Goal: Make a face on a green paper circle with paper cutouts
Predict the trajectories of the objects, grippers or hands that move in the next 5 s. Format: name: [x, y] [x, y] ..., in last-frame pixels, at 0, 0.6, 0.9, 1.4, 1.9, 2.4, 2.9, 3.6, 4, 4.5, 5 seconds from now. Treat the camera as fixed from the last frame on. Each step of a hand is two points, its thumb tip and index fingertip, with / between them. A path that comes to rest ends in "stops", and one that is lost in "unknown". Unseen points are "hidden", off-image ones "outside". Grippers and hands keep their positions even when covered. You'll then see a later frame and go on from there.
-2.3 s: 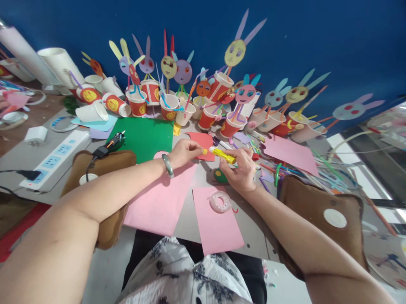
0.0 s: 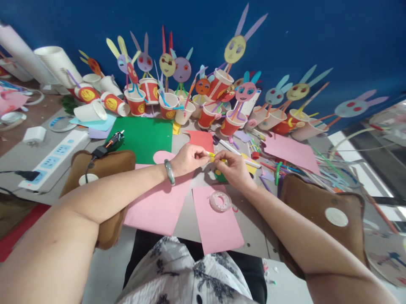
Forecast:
small yellow paper cutout: [212, 156] [212, 156] [212, 155] [226, 159] [225, 166] [224, 172] [224, 172] [224, 173] [224, 172] [224, 172] hidden
left hand: [210, 158]/[206, 164] [209, 158]/[204, 163] [211, 158]/[208, 162] [210, 193]/[218, 181] stops
right hand: [215, 161]/[215, 162] [215, 161]/[215, 162] [213, 158]/[216, 161] [229, 159]/[231, 163] [229, 173]/[227, 175] [231, 175]/[229, 179] [231, 174]/[229, 179] [237, 180]/[225, 178] [237, 179]/[222, 174] [239, 181]/[224, 178] [238, 179]/[221, 175]

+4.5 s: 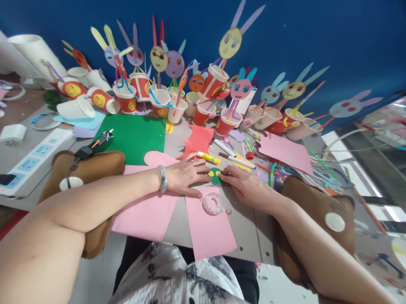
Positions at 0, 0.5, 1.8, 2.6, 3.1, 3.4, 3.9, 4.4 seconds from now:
left hand: [204, 197]/[212, 183] [204, 198]/[212, 183] [200, 197]/[208, 184] [202, 198]/[208, 181] [188, 149]/[192, 149] [180, 141]/[185, 139] [183, 150]/[184, 150] [180, 151]/[183, 153]
right hand: [233, 182]/[217, 179] [231, 180]/[215, 176] [250, 185]/[246, 186] [214, 182]/[210, 169] [219, 175]/[220, 175] [219, 177]/[218, 175] [220, 178]/[220, 180] [220, 180]/[220, 184]

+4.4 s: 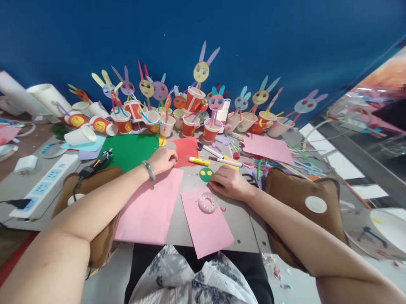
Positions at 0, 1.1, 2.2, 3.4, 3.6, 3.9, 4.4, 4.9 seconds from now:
yellow glue stick: [199, 160] [199, 160] [199, 160] [199, 160] [199, 160] [194, 164] [191, 172] [187, 180]
red paper scrap: [186, 151] [186, 151] [186, 151] [186, 151] [187, 154] [182, 160] [179, 160] [175, 160]
left hand: [173, 160]/[177, 162] [168, 174]/[171, 171] [153, 170]/[145, 172] [179, 181]/[189, 158] [179, 180]/[184, 162] [175, 169]/[175, 168] unknown
right hand: [211, 181]/[212, 184] [221, 164]/[221, 169] [215, 169]/[216, 174] [214, 172]/[214, 176] [211, 178]/[212, 182] [211, 179]/[213, 183] [210, 180]/[212, 184] [254, 141]/[253, 147]

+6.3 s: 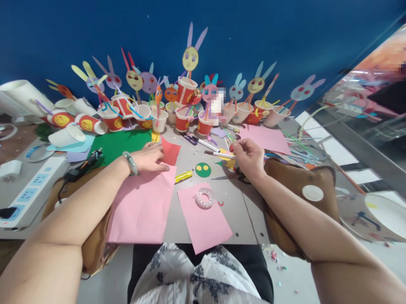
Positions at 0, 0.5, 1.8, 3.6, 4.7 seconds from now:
brown hot water bag: [301, 201] [301, 201] [301, 201] [324, 220] hidden
pink paper with scalloped cut edge: [265, 139] [265, 139] hidden [305, 153] [305, 153]
left hand: [169, 167]/[156, 166] [165, 167]/[157, 161] [162, 162]/[165, 161] stops
right hand: [233, 144]/[233, 148] [211, 168]/[211, 171] unknown

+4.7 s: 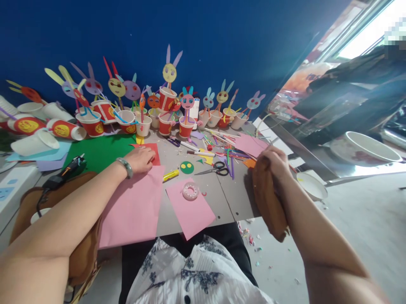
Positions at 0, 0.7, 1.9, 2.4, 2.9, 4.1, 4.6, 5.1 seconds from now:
pale pink straw: hidden hidden hidden hidden hidden hidden [240, 125] [233, 139]

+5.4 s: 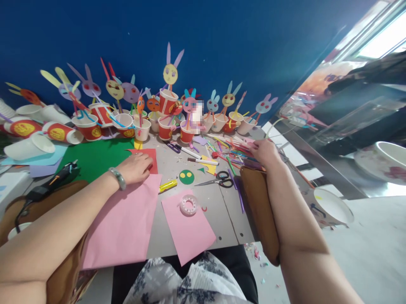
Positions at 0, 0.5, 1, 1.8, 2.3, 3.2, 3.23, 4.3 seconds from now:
tiny pink paper cutout: hidden hidden hidden [252, 148] [266, 142] [218, 143] [217, 142] [180, 168]
left hand: [147, 169]/[148, 170] [148, 168]/[148, 171] [148, 168]/[148, 171] [147, 168]/[148, 170] [147, 168]/[148, 170] [146, 168]/[147, 170] [146, 169]/[147, 170] [172, 169]/[168, 169]
right hand: [250, 148]/[250, 150] [258, 156]/[260, 152] [256, 164]/[260, 165] [253, 145]/[256, 146] [293, 124]/[265, 127] [218, 143]/[221, 142] [216, 143]/[219, 141] [183, 169]/[185, 169]

